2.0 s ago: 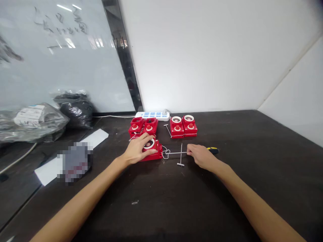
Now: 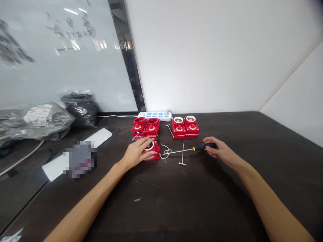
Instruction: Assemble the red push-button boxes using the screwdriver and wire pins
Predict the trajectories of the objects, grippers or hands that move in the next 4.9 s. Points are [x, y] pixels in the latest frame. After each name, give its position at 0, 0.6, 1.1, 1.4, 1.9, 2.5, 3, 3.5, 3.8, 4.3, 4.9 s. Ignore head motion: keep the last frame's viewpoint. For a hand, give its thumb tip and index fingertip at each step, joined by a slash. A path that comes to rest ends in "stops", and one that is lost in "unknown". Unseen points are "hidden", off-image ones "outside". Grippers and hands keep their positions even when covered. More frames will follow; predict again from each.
right hand: [205, 146]/[204, 142] [204, 145]/[202, 141] [204, 141]/[203, 142] [202, 141]/[203, 148] [206, 147]/[204, 144] [203, 140]/[205, 146] [204, 145]/[202, 144] [204, 148]/[202, 142] [206, 139]/[203, 142] [203, 142]/[203, 141] [203, 144]/[202, 142]

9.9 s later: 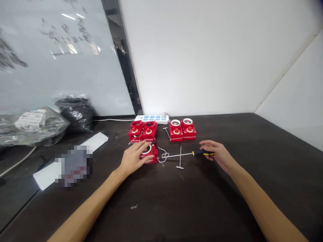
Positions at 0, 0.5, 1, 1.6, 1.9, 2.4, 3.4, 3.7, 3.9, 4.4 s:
black and yellow screwdriver: [193, 153] [193, 153] [193, 154] [193, 154] [194, 153] [193, 152] [194, 152] [194, 152] [193, 152] [199, 148]
right hand: [203, 148]/[201, 144] [203, 148]/[201, 144] [204, 145]/[201, 144] [204, 145]/[200, 145] [204, 149]/[201, 143] [201, 148]/[201, 143] [203, 148]/[201, 143] [203, 144]/[202, 144] [202, 145]/[201, 145] [210, 141]/[208, 140]

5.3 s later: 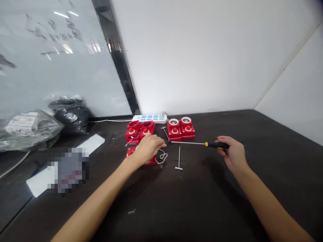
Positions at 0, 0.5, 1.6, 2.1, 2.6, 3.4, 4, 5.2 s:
black and yellow screwdriver: [205, 144] [205, 142] [192, 154] [189, 154] [193, 152] [192, 152] [189, 156] [197, 146]
left hand: [166, 144]/[163, 147] [171, 154]/[170, 154] [145, 158]/[145, 145] [145, 158]/[144, 145] [145, 158]/[144, 145] [145, 158]/[144, 145] [145, 157]/[144, 145] [155, 169]/[160, 166]
right hand: [220, 139]/[220, 139] [220, 138]/[221, 139] [203, 143]/[203, 144] [202, 145]/[201, 146] [207, 142]/[206, 143] [206, 144]/[204, 144] [202, 147]/[200, 147] [212, 140]/[210, 139]

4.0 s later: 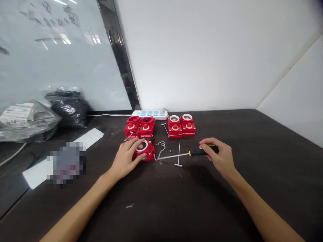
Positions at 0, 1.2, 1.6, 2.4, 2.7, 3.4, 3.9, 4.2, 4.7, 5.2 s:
red push-button box with white ring: [139, 151] [138, 152] [138, 152] [137, 150] [138, 157] [141, 152] [141, 153] stops
black and yellow screwdriver: [190, 153] [198, 144] [199, 143] [194, 144] [189, 145] [190, 149] [190, 149] [190, 149] [187, 148] [188, 129]
looped white wire: [161, 147] [160, 159] [158, 148] [138, 145] [154, 170] [159, 167] [161, 166] [169, 149] [167, 154] [167, 154]
left hand: [144, 154]/[144, 141] [154, 165]/[159, 163] [157, 142]/[160, 145] [139, 142]/[139, 149] [150, 168]/[152, 172] [150, 159]/[149, 142] [150, 159]/[149, 144] [150, 159]/[149, 144] [146, 159]/[146, 142] [144, 160]/[145, 142]
right hand: [203, 144]/[201, 145] [214, 138]/[211, 137] [215, 137]/[213, 136] [207, 139]/[204, 140] [200, 148]/[198, 143] [162, 162]/[164, 159] [162, 159]/[161, 157] [167, 145]/[167, 147] [196, 154]/[196, 149] [199, 130]/[198, 133]

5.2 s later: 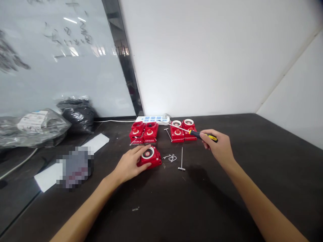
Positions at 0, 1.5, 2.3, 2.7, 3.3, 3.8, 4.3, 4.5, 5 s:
black and yellow screwdriver: [191, 132] [187, 148] [185, 149] [184, 149] stops
right hand: [201, 134]/[200, 136] [199, 146]/[198, 150] [196, 147]/[195, 152] [195, 144]/[199, 154] [194, 141]/[195, 146] stops

